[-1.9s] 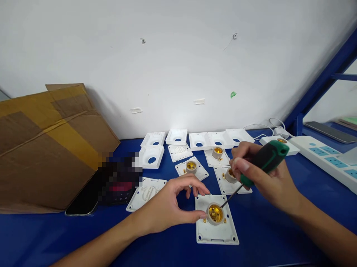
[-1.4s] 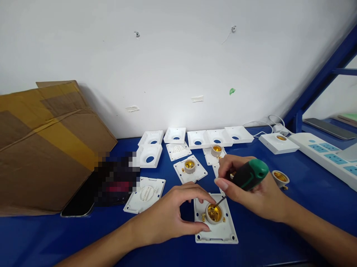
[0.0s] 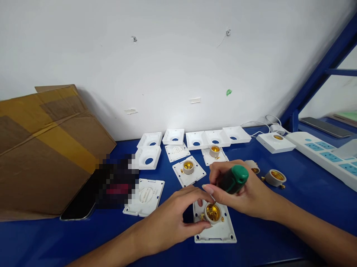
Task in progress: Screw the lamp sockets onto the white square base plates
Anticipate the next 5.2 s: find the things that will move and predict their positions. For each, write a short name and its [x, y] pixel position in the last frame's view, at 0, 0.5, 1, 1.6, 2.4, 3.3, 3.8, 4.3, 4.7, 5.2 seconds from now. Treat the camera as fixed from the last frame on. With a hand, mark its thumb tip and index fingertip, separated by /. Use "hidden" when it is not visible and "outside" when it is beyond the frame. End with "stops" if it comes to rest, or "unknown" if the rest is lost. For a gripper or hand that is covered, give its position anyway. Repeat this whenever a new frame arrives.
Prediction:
left hand: [210, 228]/[216, 204] [212, 228]/[217, 203] [216, 204]/[214, 210] [218, 203]/[217, 206] [215, 202]/[216, 205] [215, 201]/[217, 204] [213, 201]/[217, 205] [213, 203]/[213, 212] [213, 202]/[214, 212] [212, 200]/[214, 208]
right hand: [202, 199]/[215, 196] [201, 199]/[217, 195] [199, 203]/[212, 194] [231, 189]/[216, 183] [226, 185]/[204, 179] [223, 196]/[203, 177] [218, 191]/[208, 174] [220, 201]/[206, 178] [217, 200]/[206, 177] [219, 198]/[203, 174]

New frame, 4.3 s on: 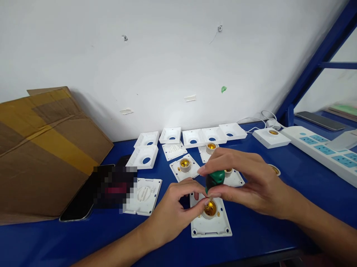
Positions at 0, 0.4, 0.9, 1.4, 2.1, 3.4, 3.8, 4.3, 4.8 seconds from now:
left hand: [208, 199]/[208, 208] [208, 198]/[208, 207] [208, 196]/[209, 204] [208, 197]/[211, 202] [208, 199]/[209, 207] [214, 222]/[210, 201] [216, 221]/[212, 203] [216, 223]/[210, 206] [215, 222]/[211, 206]
right hand: [210, 196]/[196, 175] [208, 195]/[197, 173] [211, 194]/[194, 171] [213, 194]/[193, 169] [208, 193]/[202, 177] [215, 202]/[192, 169] [208, 197]/[194, 161] [215, 198]/[202, 173] [210, 197]/[197, 166]

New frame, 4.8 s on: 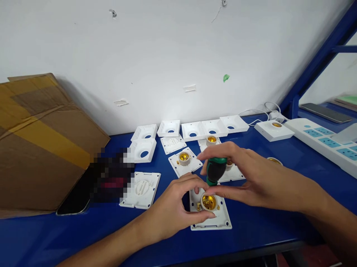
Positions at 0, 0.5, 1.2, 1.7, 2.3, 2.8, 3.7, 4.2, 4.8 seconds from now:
right hand: [210, 192]/[196, 159] [212, 192]/[216, 170] [220, 198]/[199, 170] [216, 200]/[194, 166] [213, 198]/[197, 168] [212, 189]/[198, 159] [213, 192]/[197, 161] [211, 194]/[195, 165] [205, 190]/[196, 162]

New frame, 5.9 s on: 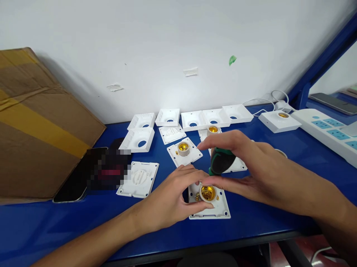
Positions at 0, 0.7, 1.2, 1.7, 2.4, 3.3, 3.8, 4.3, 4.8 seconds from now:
green and black screwdriver: [219, 165] [218, 170] [215, 168] [216, 167] [217, 163] [215, 161] [222, 164] [217, 161] [226, 160]
left hand: [213, 208]/[210, 194] [212, 208]/[212, 190] [212, 207]/[209, 194] [211, 206]/[210, 192] [212, 208]/[213, 188] [212, 209]/[210, 187] [211, 206]/[211, 189] [212, 207]/[210, 187] [213, 207]/[213, 187]
right hand: [207, 186]/[196, 151] [214, 191]/[192, 159] [209, 187]/[190, 153] [209, 191]/[193, 152] [216, 182]/[201, 152] [216, 183]/[199, 145] [212, 180]/[216, 158] [211, 180]/[200, 150] [216, 174]/[220, 153]

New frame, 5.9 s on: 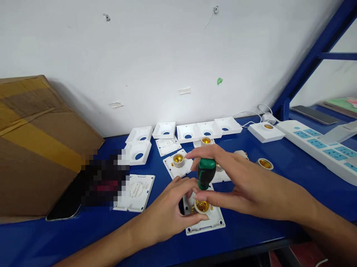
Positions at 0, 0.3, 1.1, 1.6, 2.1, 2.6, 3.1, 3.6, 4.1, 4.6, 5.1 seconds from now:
green and black screwdriver: [205, 177] [205, 180] [203, 181] [203, 179] [240, 133] [252, 144] [258, 160] [245, 165] [243, 165] [243, 165] [246, 167]
left hand: [206, 216]/[202, 202] [205, 219]/[204, 200] [205, 219]/[203, 202] [205, 218]/[204, 204] [204, 218]/[206, 201] [198, 211]/[205, 198] [199, 210]/[206, 196] [198, 212]/[206, 199] [198, 212]/[206, 199] [197, 212]/[205, 199] [200, 215]/[206, 200]
right hand: [198, 196]/[185, 163] [201, 192]/[186, 176] [207, 188]/[186, 173] [199, 190]/[184, 175] [225, 127]/[225, 105] [234, 150]/[224, 141] [252, 166]/[243, 164] [247, 168]/[222, 162] [247, 167]/[226, 164] [245, 166]/[226, 162] [248, 173]/[226, 164]

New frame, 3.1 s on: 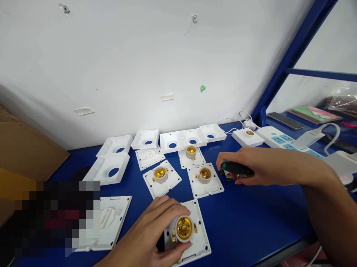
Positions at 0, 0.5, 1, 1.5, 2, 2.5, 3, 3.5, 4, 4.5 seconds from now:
green and black screwdriver: [244, 171] [231, 176] [230, 176] [230, 176] [233, 178] [237, 176] [233, 181] [211, 188] [201, 208] [201, 208]
small screw: hidden hidden hidden hidden hidden hidden hidden [189, 205] [176, 226] [177, 223]
left hand: [184, 236]/[192, 220] [183, 239]/[192, 222] [184, 239]/[192, 222] [183, 239]/[191, 222] [185, 243]/[192, 223] [186, 244]/[191, 223] [186, 241]/[192, 222] [186, 244]/[188, 211] [176, 223]/[181, 228] [178, 222]/[180, 224]
right hand: [239, 178]/[230, 176] [234, 179]/[208, 174] [234, 178]/[213, 176] [232, 177]/[213, 173] [236, 184]/[213, 176] [238, 183]/[221, 179] [237, 183]/[212, 175] [195, 205]/[195, 191] [182, 229]/[178, 212] [182, 226]/[178, 210]

